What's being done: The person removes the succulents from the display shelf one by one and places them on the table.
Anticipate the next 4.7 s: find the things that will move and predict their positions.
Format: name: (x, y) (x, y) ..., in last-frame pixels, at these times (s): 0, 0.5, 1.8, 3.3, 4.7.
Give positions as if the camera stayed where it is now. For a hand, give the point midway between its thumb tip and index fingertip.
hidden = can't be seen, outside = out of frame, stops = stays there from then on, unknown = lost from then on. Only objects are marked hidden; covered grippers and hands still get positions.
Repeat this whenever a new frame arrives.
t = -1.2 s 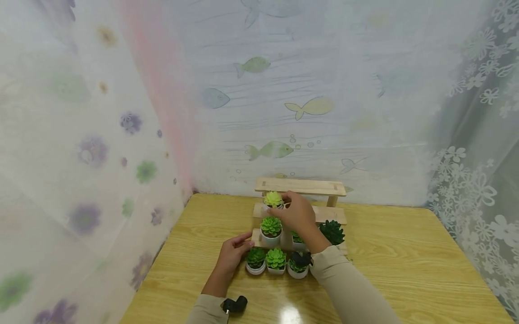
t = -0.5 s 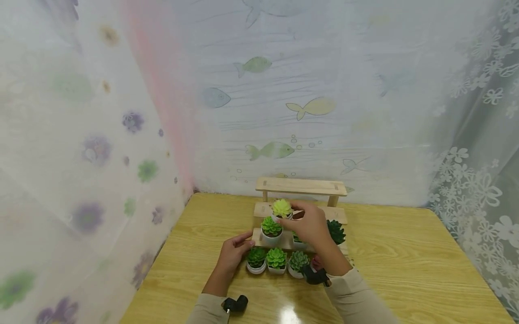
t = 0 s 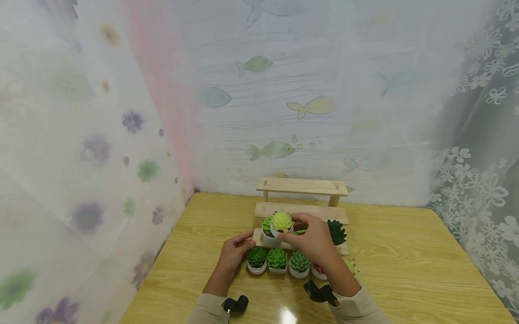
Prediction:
yellow-green succulent in round white pot: (281, 224) (277, 242) (271, 277) (266, 281) (266, 278)
right hand: (280, 225) (275, 241) (269, 277) (264, 284) (265, 284)

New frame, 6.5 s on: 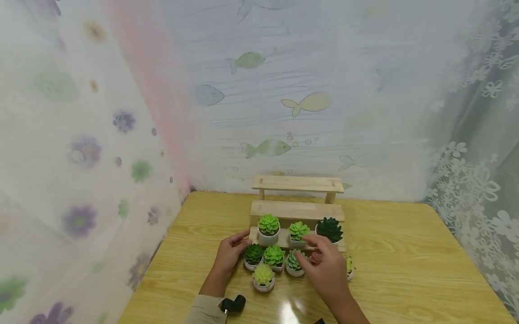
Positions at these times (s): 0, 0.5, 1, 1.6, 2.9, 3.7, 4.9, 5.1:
large dark green succulent in white pot: (328, 230) (327, 234) (328, 233) (328, 233) (327, 235) (322, 255) (299, 282) (295, 283)
right hand: (294, 247) (316, 230) (322, 230) (326, 230) (324, 233) (318, 251) (295, 281) (292, 284)

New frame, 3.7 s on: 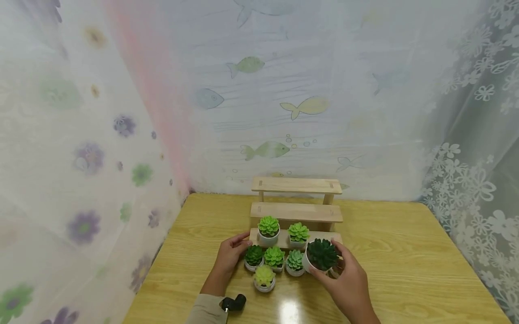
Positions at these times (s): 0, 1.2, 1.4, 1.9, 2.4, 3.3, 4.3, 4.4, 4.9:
large dark green succulent in white pot: (321, 256) (299, 282) (295, 283) (293, 283) (289, 281) stops
right hand: (317, 252) (295, 281) (292, 284) (290, 285) (288, 284) (289, 282) (291, 281) (292, 278) (296, 261)

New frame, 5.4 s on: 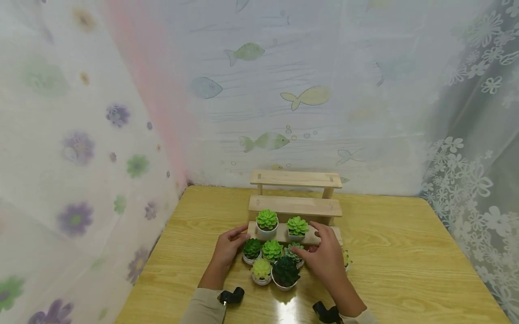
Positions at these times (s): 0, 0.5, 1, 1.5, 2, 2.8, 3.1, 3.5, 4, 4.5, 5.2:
green succulent in square white pot: (297, 229) (297, 229) (296, 230) (296, 230) (298, 230) (304, 238) (306, 243) (311, 250) (317, 260) (317, 271) (313, 279)
right hand: (297, 234) (297, 230) (294, 229) (292, 229) (293, 229) (297, 236) (300, 241) (305, 248) (311, 259) (312, 270) (309, 280)

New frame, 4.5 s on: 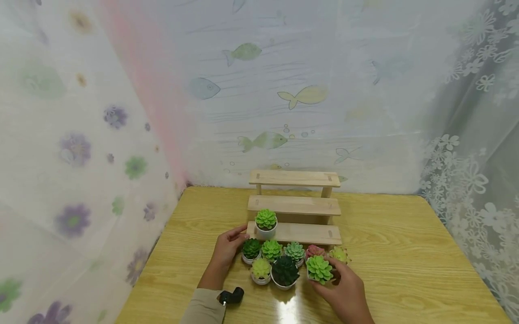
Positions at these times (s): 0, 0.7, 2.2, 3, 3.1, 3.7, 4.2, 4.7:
green succulent in square white pot: (319, 270) (315, 279) stops
right hand: (314, 269) (310, 279) (310, 280) (312, 276) (312, 274) (305, 258) (296, 243) (288, 237)

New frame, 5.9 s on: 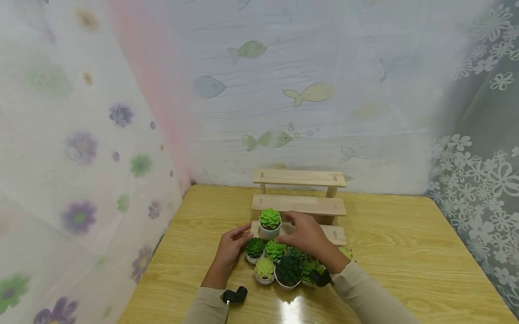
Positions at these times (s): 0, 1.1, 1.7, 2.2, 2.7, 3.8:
bright green succulent in round white pot: (270, 223) (270, 223) (270, 223) (272, 224) (280, 222) (308, 233)
right hand: (276, 226) (272, 223) (269, 224) (271, 223) (279, 221) (307, 231)

